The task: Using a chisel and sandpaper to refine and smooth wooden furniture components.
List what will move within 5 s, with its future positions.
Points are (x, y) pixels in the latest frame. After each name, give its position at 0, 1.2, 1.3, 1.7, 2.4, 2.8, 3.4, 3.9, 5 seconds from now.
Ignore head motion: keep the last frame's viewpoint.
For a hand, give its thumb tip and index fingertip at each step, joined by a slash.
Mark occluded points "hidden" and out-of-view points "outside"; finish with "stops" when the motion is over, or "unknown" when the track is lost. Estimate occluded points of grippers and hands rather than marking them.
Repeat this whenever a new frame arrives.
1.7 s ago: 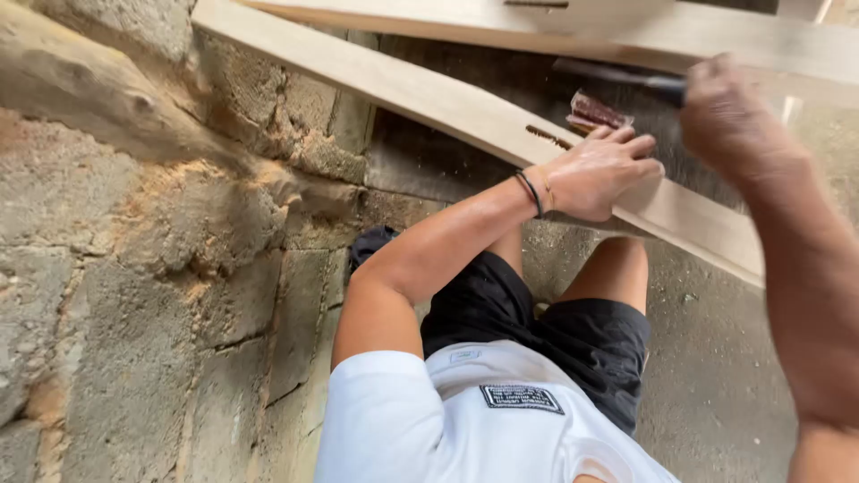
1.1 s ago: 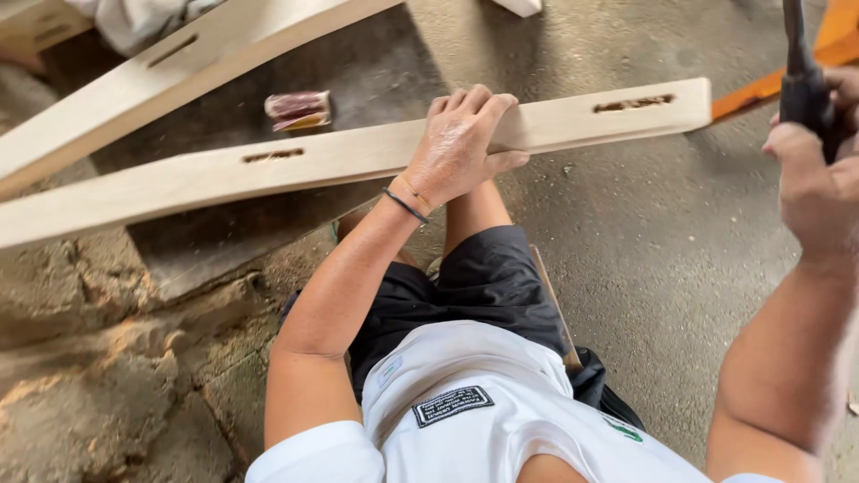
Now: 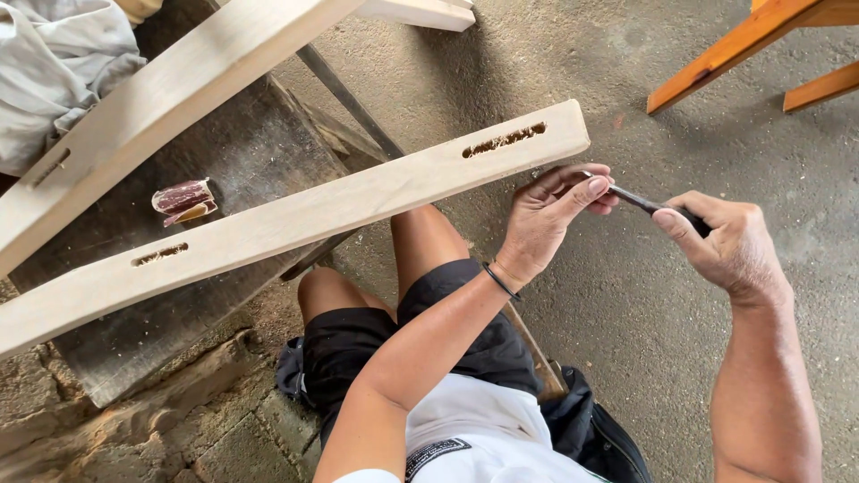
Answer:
long pale wooden piece with two mortise slots: (275, 224) (293, 218) (292, 218) (288, 220) (284, 209) (283, 207) (287, 208) (291, 208) (282, 209)
chisel with dark blue handle: (664, 212) (686, 144) (685, 144) (692, 144) (687, 138) (655, 129) (690, 126) (687, 125) (671, 125)
left hand: (600, 186)/(607, 172) (603, 158)/(604, 147) (602, 158)/(605, 147) (602, 159)/(606, 147) (593, 152)/(598, 140) (560, 153)/(565, 147) (587, 143)/(532, 94) (585, 146)/(537, 97) (577, 150)/(536, 96)
right hand: (661, 216)/(663, 221) (662, 148)/(678, 142) (663, 147)/(680, 140) (664, 149)/(685, 141) (657, 140)/(683, 138) (620, 137)/(657, 127) (662, 126)/(688, 126) (660, 126)/(689, 124) (643, 126)/(674, 124)

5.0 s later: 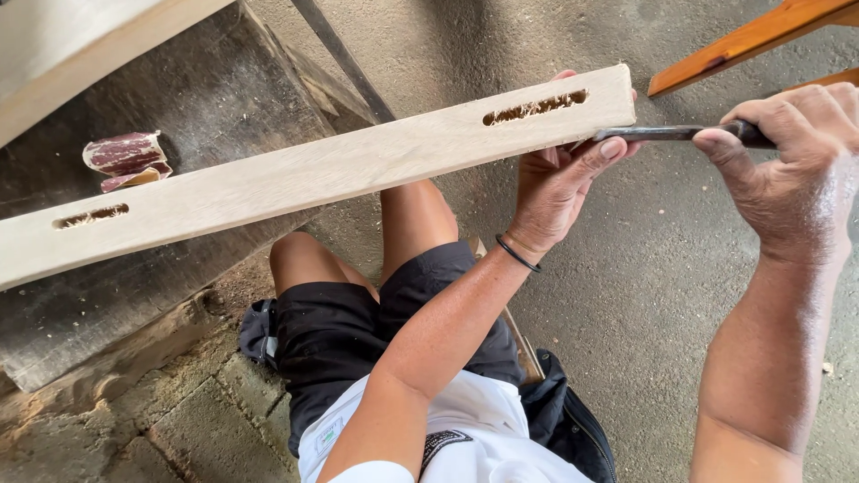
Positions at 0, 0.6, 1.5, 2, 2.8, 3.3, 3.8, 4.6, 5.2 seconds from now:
chisel with dark blue handle: (727, 134) (726, 133) (729, 133) (719, 128) (726, 127) (692, 127) (714, 137) (703, 133) (681, 134)
left hand: (615, 150)/(573, 77) (608, 151)/(567, 76) (613, 146)/(570, 75) (595, 145)/(569, 76) (594, 144)/(567, 76) (576, 146)/(564, 78) (601, 144)/(571, 78) (590, 142)/(573, 74) (575, 143)/(564, 73)
right hand: (698, 132)/(727, 131) (694, 131)/(728, 129) (693, 131)/(727, 129) (677, 126)/(717, 132) (684, 123)/(722, 125) (652, 127)/(693, 115) (672, 135)/(711, 132) (659, 131)/(703, 134) (643, 132)/(683, 132)

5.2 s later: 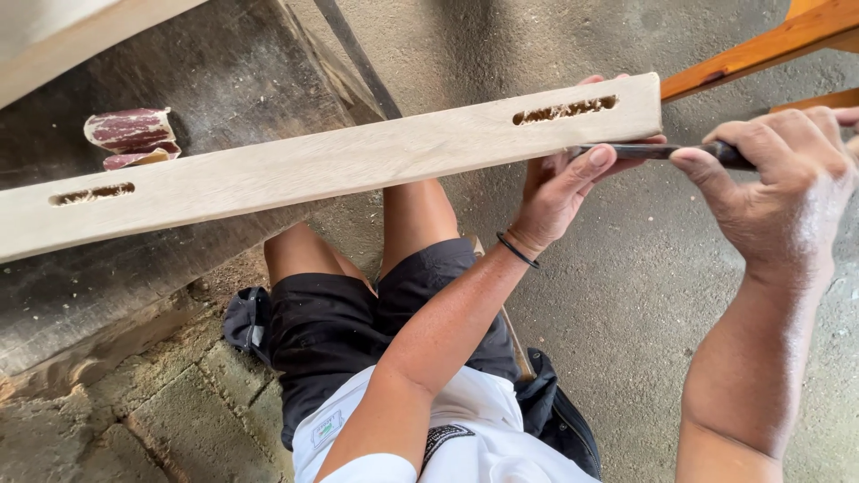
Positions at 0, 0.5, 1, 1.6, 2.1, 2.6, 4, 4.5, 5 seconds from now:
chisel with dark blue handle: (709, 153) (704, 151) (673, 149) (750, 153) (737, 151) (726, 149) (722, 149) (726, 149) (721, 155)
left hand: (607, 154)/(597, 83) (601, 152)/(601, 82) (584, 156)/(595, 85) (640, 150)/(608, 86) (626, 149)/(607, 82) (621, 148)/(605, 80) (627, 152)/(604, 85) (625, 150)/(606, 83) (618, 152)/(606, 85)
right hand: (672, 148)/(709, 151) (665, 144)/(706, 154) (624, 154)/(678, 143) (708, 147)/(749, 155) (697, 143)/(737, 147) (681, 145)/(724, 150) (684, 145)/(725, 147) (687, 143)/(730, 145) (675, 148)/(718, 153)

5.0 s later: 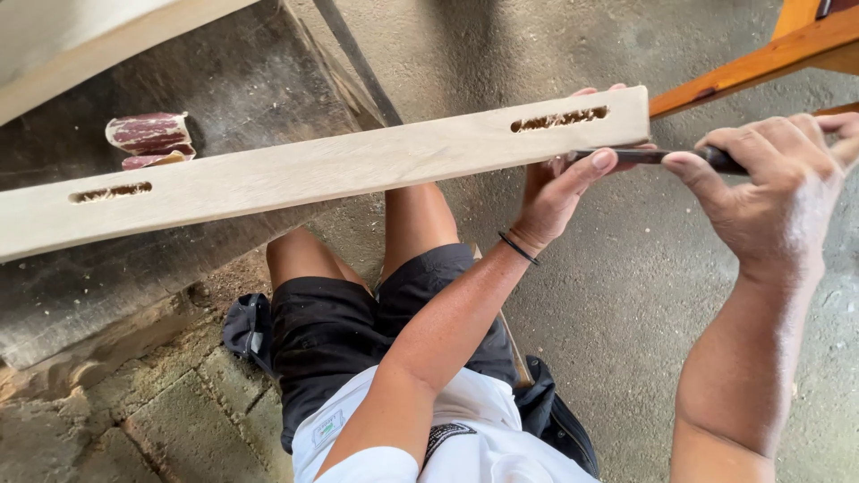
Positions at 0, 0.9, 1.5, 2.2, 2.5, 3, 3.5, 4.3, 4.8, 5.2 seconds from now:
long pale wooden piece with two mortise slots: (277, 173) (277, 173) (281, 171) (287, 179) (291, 178) (294, 176) (298, 173) (287, 172) stops
chisel with dark blue handle: (705, 158) (660, 165) (715, 212) (697, 189) (707, 174) (702, 163) (690, 161) (688, 159) (691, 160) (684, 156)
left hand: (607, 155)/(595, 94) (604, 170)/(595, 96) (536, 161)/(544, 104) (626, 180)/(615, 124) (641, 165)/(634, 138) (636, 161)/(631, 128) (616, 161)/(606, 110) (612, 158)/(606, 96) (605, 161)/(603, 94) (602, 163)/(595, 93)
right hand: (661, 152)/(702, 157) (612, 165)/(658, 157) (715, 208)/(700, 205) (680, 185)/(689, 195) (680, 166)/(704, 179) (671, 160)/(703, 166) (649, 159)/(697, 170) (647, 157)/(703, 164) (646, 157)/(708, 169) (641, 154)/(707, 166)

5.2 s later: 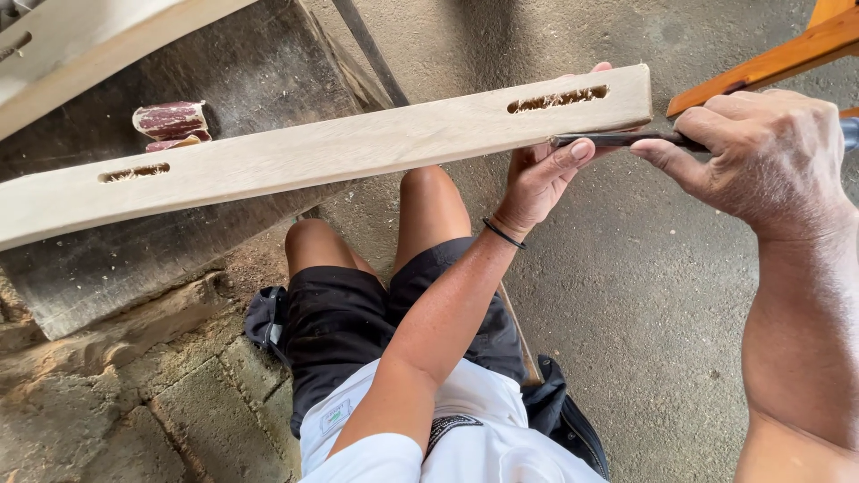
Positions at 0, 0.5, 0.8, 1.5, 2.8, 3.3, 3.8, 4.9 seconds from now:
chisel with dark blue handle: (679, 138) (677, 138) (660, 133) (698, 142) (681, 140) (664, 136) (666, 131) (651, 128)
left hand: (591, 144)/(587, 76) (586, 146)/(581, 84) (578, 148)/(572, 87) (602, 142)/(597, 79) (586, 145)/(567, 77) (570, 142)/(558, 75) (568, 142)/(564, 84) (548, 146)/(556, 88)
right hand: (635, 137)/(703, 148) (634, 137)/(693, 144) (612, 138)/(693, 144) (652, 139)/(712, 150) (629, 139)/(694, 149) (617, 139)/(678, 142) (610, 143)/(688, 95) (591, 141)/(669, 86)

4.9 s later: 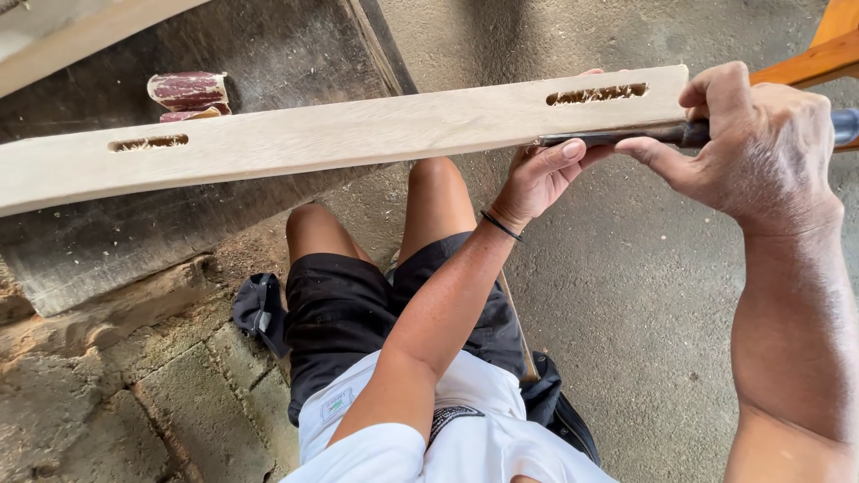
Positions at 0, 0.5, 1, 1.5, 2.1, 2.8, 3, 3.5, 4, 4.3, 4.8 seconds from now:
long pale wooden piece with two mortise slots: (311, 136) (320, 135) (322, 139) (321, 136) (321, 138) (334, 132) (337, 131) (345, 129) (328, 134) (321, 139) (317, 137)
chisel with dark blue handle: (685, 134) (659, 123) (796, 209) (768, 230) (735, 240) (766, 150) (766, 148) (749, 142) (758, 147) stops
left hand: (581, 145)/(592, 87) (576, 151)/(592, 92) (576, 145)/(553, 90) (575, 142)/(562, 112) (667, 136)/(659, 114) (692, 141)/(683, 97) (694, 140)/(685, 104) (674, 136)/(678, 100) (675, 141)/(675, 115) (681, 148)/(680, 119) (662, 145)/(656, 102)
right hand: (622, 143)/(706, 93) (574, 142)/(646, 95) (769, 195)/(812, 188) (758, 237)/(749, 231) (740, 238)/(717, 236) (735, 141)/(774, 165) (736, 141)/(783, 161) (716, 138)/(779, 153) (724, 137)/(776, 157) (725, 147)/(773, 163) (726, 142)/(778, 154)

